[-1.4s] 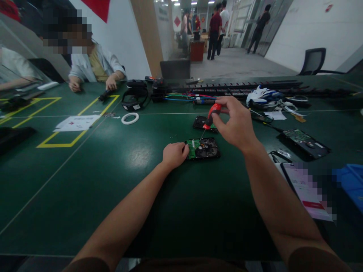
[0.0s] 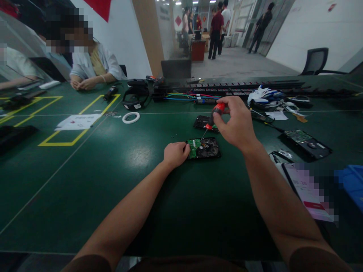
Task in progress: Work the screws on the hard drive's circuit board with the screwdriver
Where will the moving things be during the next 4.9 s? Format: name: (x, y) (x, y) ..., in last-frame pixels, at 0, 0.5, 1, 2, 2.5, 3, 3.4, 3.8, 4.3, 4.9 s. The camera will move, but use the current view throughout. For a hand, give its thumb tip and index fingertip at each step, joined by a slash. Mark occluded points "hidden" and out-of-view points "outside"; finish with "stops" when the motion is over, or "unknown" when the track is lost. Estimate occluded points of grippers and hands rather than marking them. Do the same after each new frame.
right hand: (217, 114)/(215, 103) (215, 116)/(211, 100) (213, 117)/(210, 103) (208, 119)/(210, 103) (215, 104)/(210, 105) (216, 102)/(213, 109) (215, 102)/(213, 112) (220, 102)/(214, 110) (216, 105)/(213, 112) (226, 98)/(215, 110)

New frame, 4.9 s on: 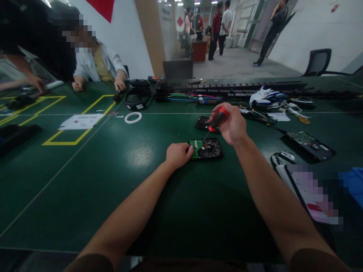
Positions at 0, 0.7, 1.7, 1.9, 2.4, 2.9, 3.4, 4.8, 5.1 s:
right hand: (229, 98)/(217, 110) (216, 99)/(207, 115) (216, 96)/(211, 107) (217, 95)/(210, 108) (215, 96)/(210, 105) (217, 97)/(211, 109) (216, 97)/(209, 107) (225, 97)/(214, 107) (220, 98)/(212, 106)

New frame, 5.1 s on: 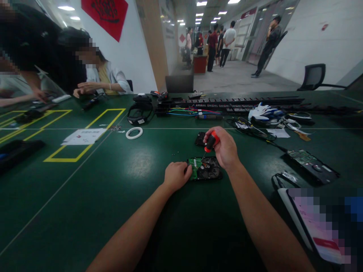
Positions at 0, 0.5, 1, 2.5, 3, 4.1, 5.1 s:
red and black screwdriver: (210, 144) (208, 145) (207, 148) (203, 151) (204, 152) (202, 151) (195, 155)
hard drive with green circuit board: (204, 168) (204, 168) (202, 170) (202, 174) (200, 178) (200, 183) (203, 171)
left hand: (191, 166)/(186, 173) (191, 166)/(185, 173) (190, 166)/(185, 162) (197, 185)/(193, 165) (203, 197)/(192, 177) (200, 153)/(210, 133) (199, 151)/(205, 138)
right hand: (216, 128)/(209, 134) (215, 128)/(208, 131) (208, 133)/(207, 134) (208, 149)/(207, 136) (206, 148)/(207, 137) (198, 154)/(203, 138) (210, 174)/(214, 169)

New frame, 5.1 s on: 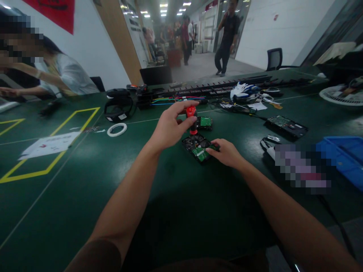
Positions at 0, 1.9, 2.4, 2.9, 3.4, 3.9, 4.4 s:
left hand: (196, 119)/(199, 104) (185, 99)/(191, 111) (194, 104)/(191, 115) (183, 98)/(193, 114) (194, 105)/(194, 113) (187, 104)/(192, 110) (194, 105)/(192, 113)

